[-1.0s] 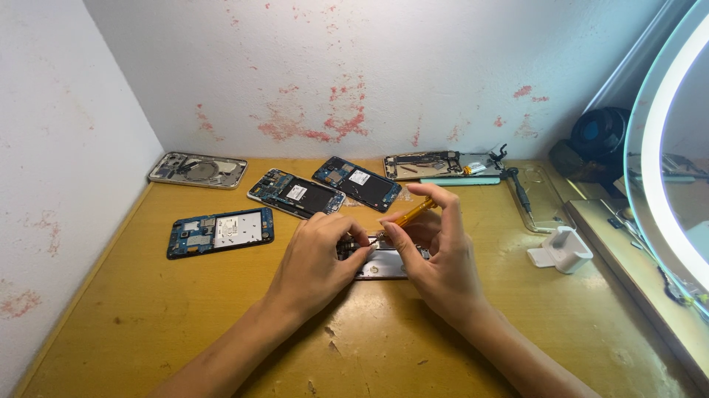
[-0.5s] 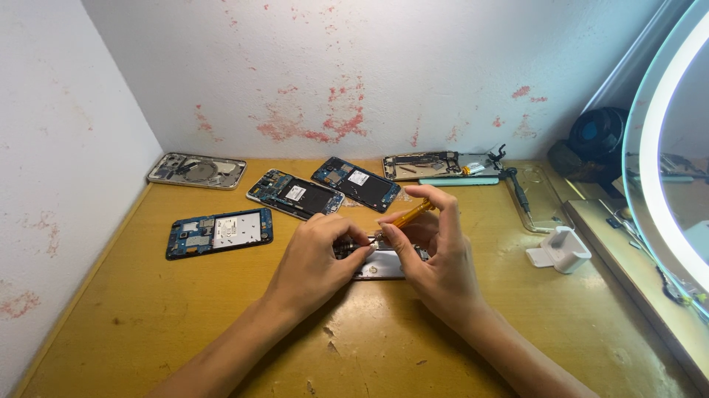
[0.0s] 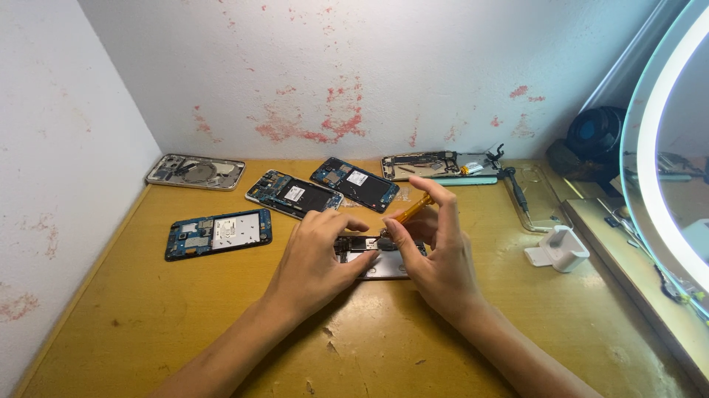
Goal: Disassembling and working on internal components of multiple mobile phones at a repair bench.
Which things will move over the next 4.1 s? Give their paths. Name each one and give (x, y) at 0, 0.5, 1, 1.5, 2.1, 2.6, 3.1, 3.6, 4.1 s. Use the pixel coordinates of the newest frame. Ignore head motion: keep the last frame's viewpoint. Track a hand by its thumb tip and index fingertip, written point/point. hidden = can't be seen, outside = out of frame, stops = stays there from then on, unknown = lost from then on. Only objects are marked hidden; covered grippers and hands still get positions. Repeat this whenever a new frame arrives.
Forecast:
left hand: (372, 258)/(362, 231) (372, 256)/(366, 242) (374, 256)/(368, 245) stops
right hand: (390, 225)/(414, 179) (392, 222)/(409, 174) (390, 224)/(403, 175) (390, 225)/(401, 176) (381, 231)/(381, 187) (382, 222)/(384, 179) (394, 206)/(386, 169) (390, 216)/(390, 175) (391, 211)/(387, 176)

